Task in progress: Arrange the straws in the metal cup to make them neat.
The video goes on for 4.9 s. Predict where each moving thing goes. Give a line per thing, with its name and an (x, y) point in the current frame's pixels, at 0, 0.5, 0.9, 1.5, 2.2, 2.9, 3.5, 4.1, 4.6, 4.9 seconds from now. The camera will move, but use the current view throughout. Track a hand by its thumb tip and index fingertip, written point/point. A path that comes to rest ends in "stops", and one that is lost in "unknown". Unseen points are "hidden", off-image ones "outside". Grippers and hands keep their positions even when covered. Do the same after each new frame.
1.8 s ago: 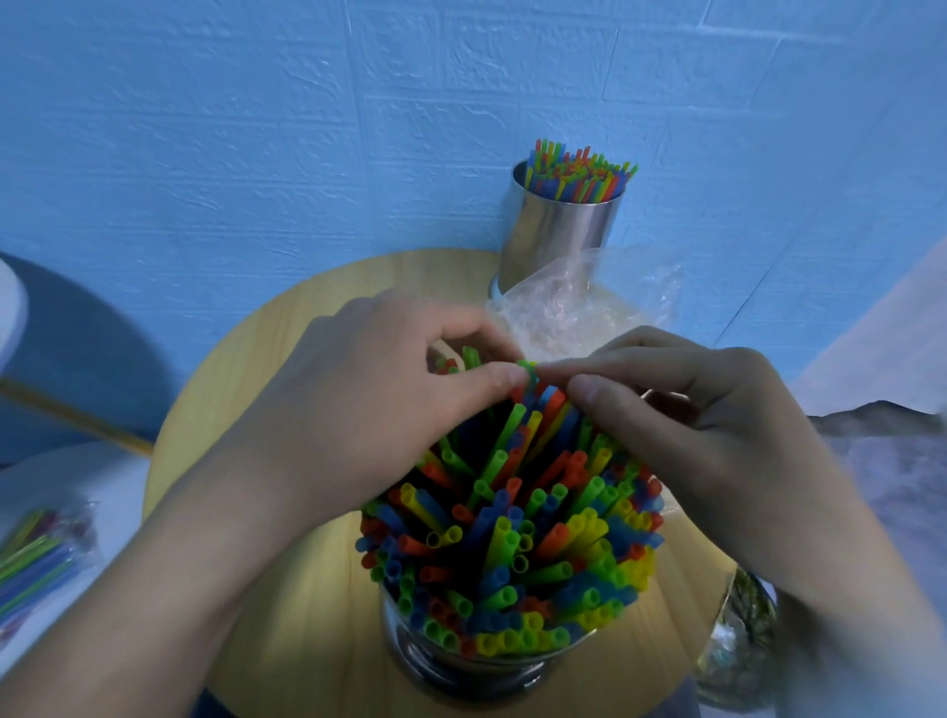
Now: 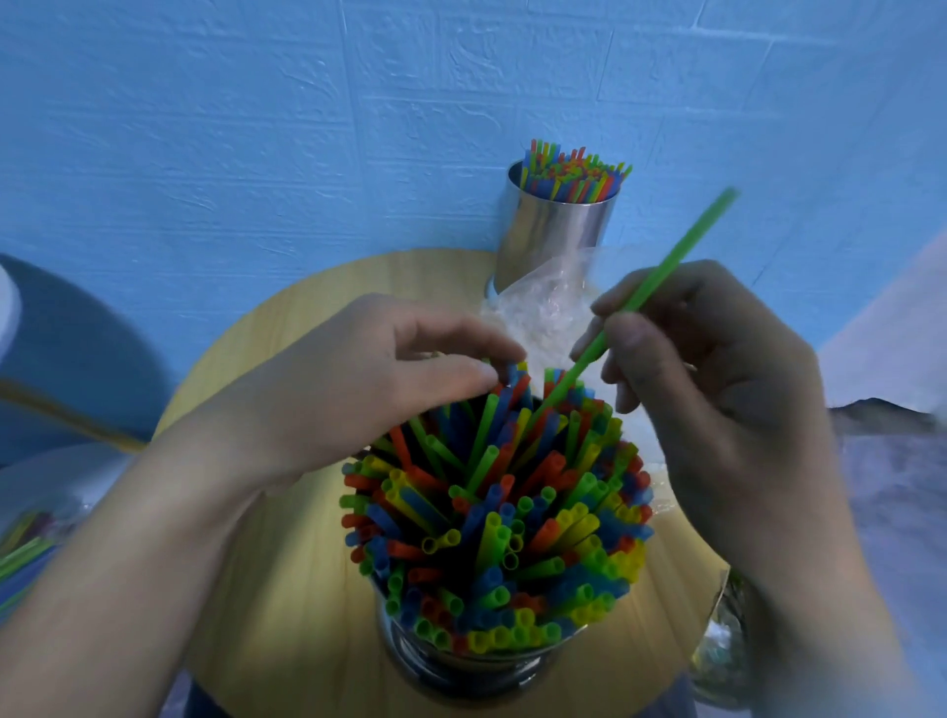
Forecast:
green plastic straw: (639, 298) (562, 379) (549, 398) hidden hidden hidden hidden hidden hidden hidden
blue plastic straw: hidden hidden hidden (516, 374) (429, 273) (765, 305) (629, 323) (526, 383) hidden hidden
bunch of colorful straws: (497, 511) (498, 513) (498, 516) (502, 527) (500, 526) (495, 526) (483, 518) (492, 522) (491, 536) (493, 536)
left hand: (495, 374)/(532, 364) (496, 377)/(524, 370) (496, 381)/(529, 388) (546, 377)/(521, 373) (278, 160)/(295, 173) (510, 383)/(542, 380) (469, 363)/(520, 380) (520, 384)/(537, 375) (527, 394)/(537, 388) (522, 392)/(534, 387)
right hand: (623, 275)/(615, 265) (585, 340)/(570, 337) (566, 385)/(545, 385) (555, 386)/(537, 387) (554, 381)/(539, 343) (819, 243)/(750, 309) (587, 343)/(672, 239) (557, 381)/(548, 369) (577, 373)/(525, 402) (562, 384)/(537, 402)

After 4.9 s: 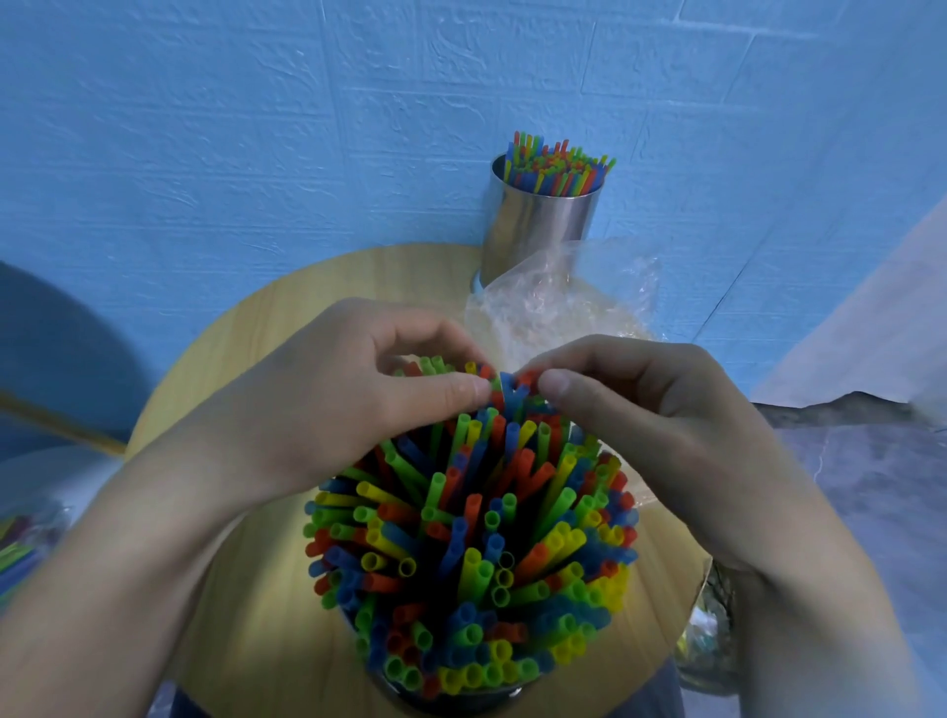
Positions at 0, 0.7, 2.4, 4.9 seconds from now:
red plastic straw: (530, 380) (544, 341) (621, 300) hidden
left hand: (499, 385)/(512, 380) (557, 387)/(567, 366) (455, 408)/(495, 413) unknown
right hand: (541, 376)/(516, 395) (550, 360)/(546, 348) (596, 306)/(568, 366) unknown

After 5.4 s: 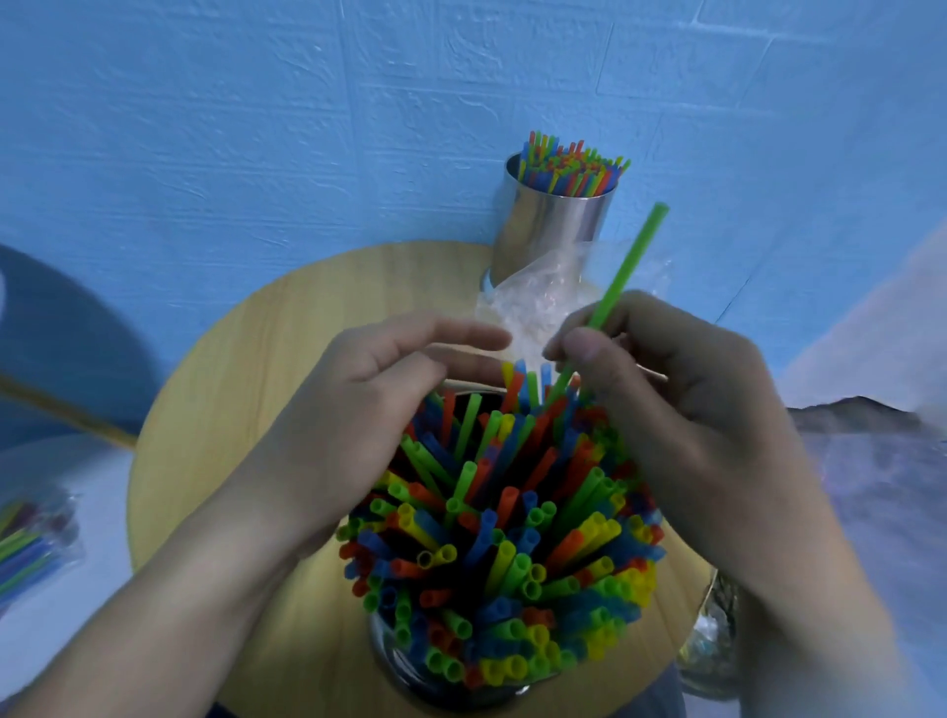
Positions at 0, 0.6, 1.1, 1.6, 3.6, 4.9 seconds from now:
bunch of colorful straws: hidden (508, 522) (502, 478) (513, 520) (510, 524) (515, 536)

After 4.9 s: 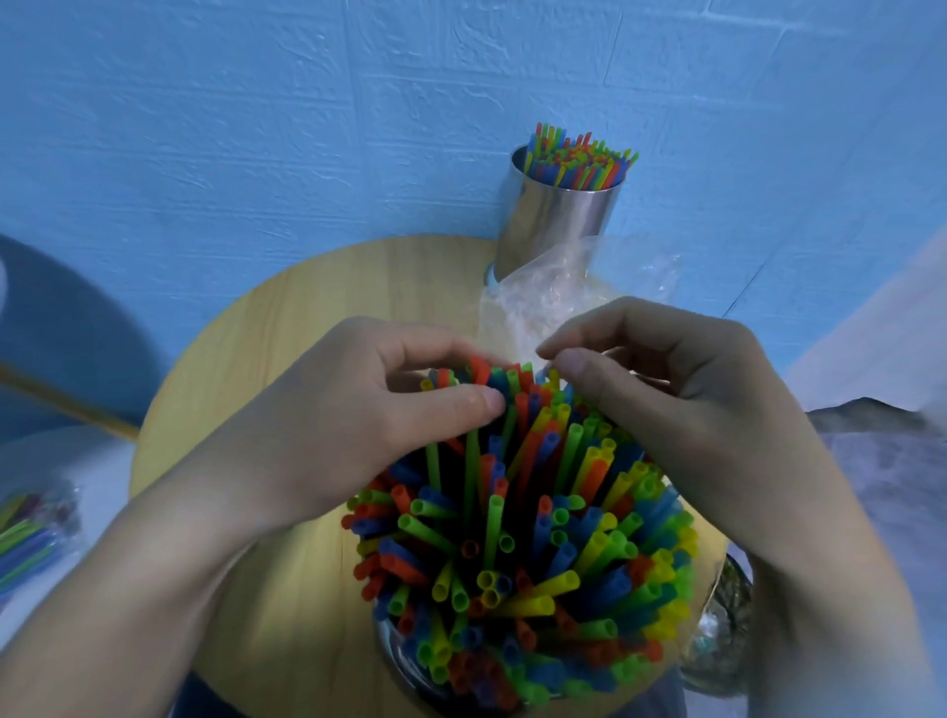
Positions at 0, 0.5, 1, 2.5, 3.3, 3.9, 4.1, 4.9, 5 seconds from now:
green plastic straw: hidden (510, 350) (504, 326) hidden (602, 308) hidden hidden hidden hidden
left hand: (503, 398)/(531, 384) (529, 369)/(529, 367) (501, 303)/(516, 291) (517, 381)/(529, 354) (513, 396)/(525, 386) (550, 402)/(553, 386) (557, 404)/(559, 376) (552, 370)/(551, 362) (549, 351)/(552, 347)
right hand: (556, 357)/(548, 375) (561, 358)/(546, 374) (574, 351)/(550, 366) unknown

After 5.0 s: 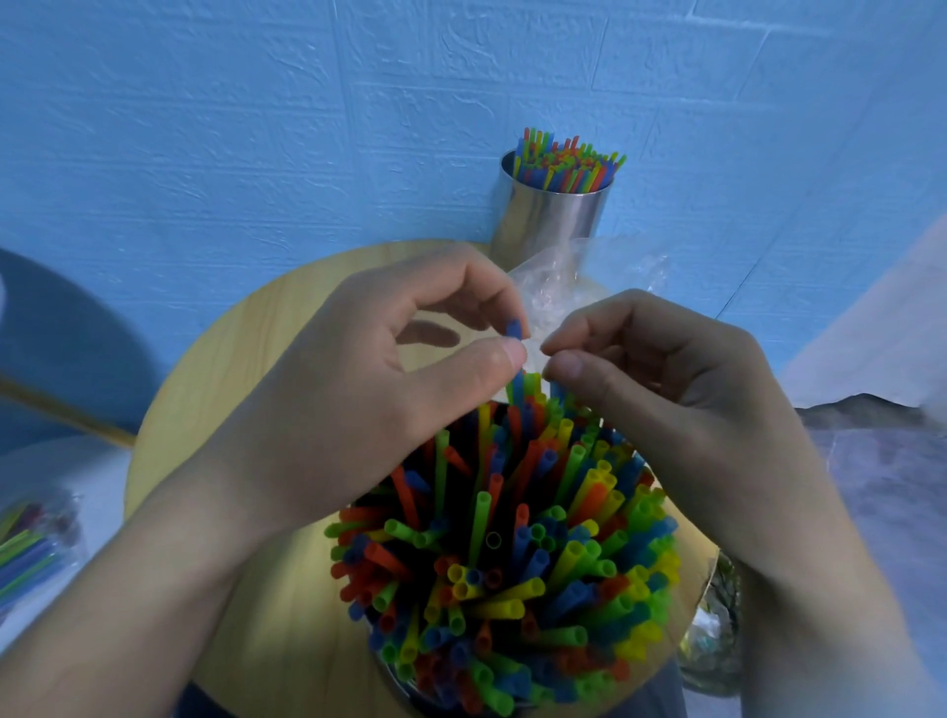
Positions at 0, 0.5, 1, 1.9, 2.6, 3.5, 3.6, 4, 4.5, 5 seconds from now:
blue plastic straw: (515, 363) (422, 291) (556, 262) (595, 297) hidden hidden hidden hidden hidden hidden
green plastic straw: hidden hidden hidden hidden (504, 383) (460, 326) (438, 307) (549, 320) (676, 290) (594, 343)
bunch of colorful straws: (503, 542) (503, 542) (503, 542) (502, 545) (502, 541) (500, 543) (500, 543) (500, 543) (497, 545) (498, 518)
left hand: (528, 352)/(531, 348) (284, 171)/(288, 177) (368, 254)/(367, 259) (488, 417)/(514, 404) (493, 406)/(520, 386) (416, 218)/(454, 214) (360, 175)/(387, 182) (358, 239)/(376, 251) (482, 426)/(492, 380) (471, 388)/(479, 395)
right hand: (551, 365)/(548, 364) (537, 381)/(522, 335) (627, 300)/(674, 193) (546, 356)/(537, 324) (544, 361)/(517, 395) (552, 366)/(525, 381) (556, 366)/(526, 375) (564, 358)/(549, 319) (637, 283)/(605, 363) (575, 336)/(571, 262)

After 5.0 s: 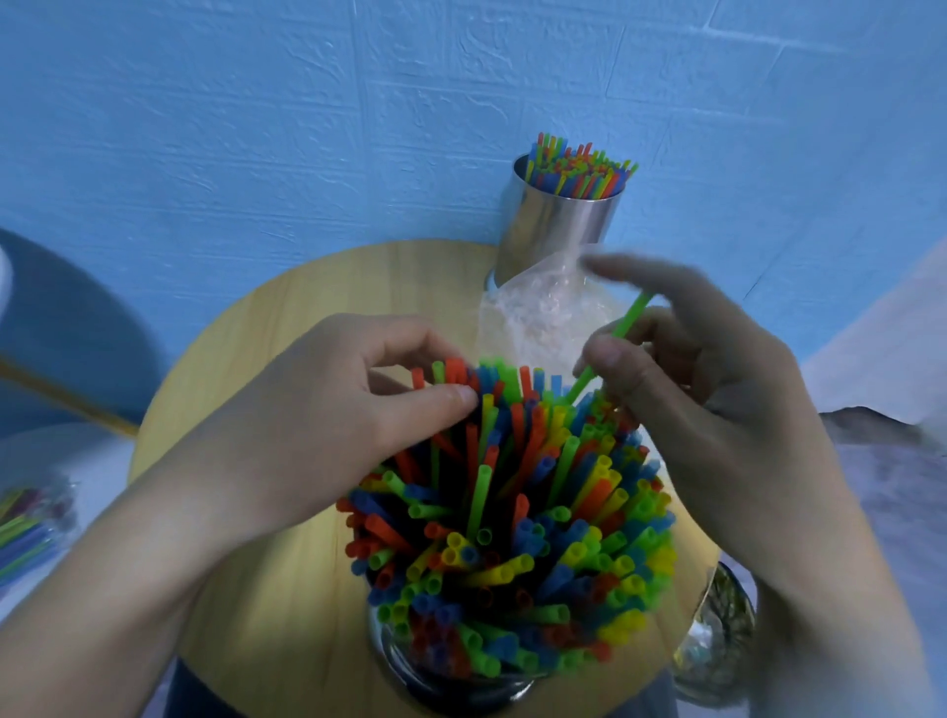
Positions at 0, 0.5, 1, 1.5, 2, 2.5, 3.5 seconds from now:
red plastic straw: hidden hidden hidden (512, 371) (474, 316) (571, 305) (621, 335)
left hand: (483, 388)/(491, 396) (501, 386)/(508, 377) (523, 386)/(530, 375) (526, 387)/(525, 376) (443, 227)/(444, 221) (373, 224)/(368, 223) (497, 428)/(524, 389)
right hand: (590, 340)/(589, 267) (560, 371)/(526, 390) (567, 372)/(528, 385) (567, 377)/(529, 380) (564, 376)/(540, 387) (605, 348)/(597, 306) (568, 367)/(604, 280)

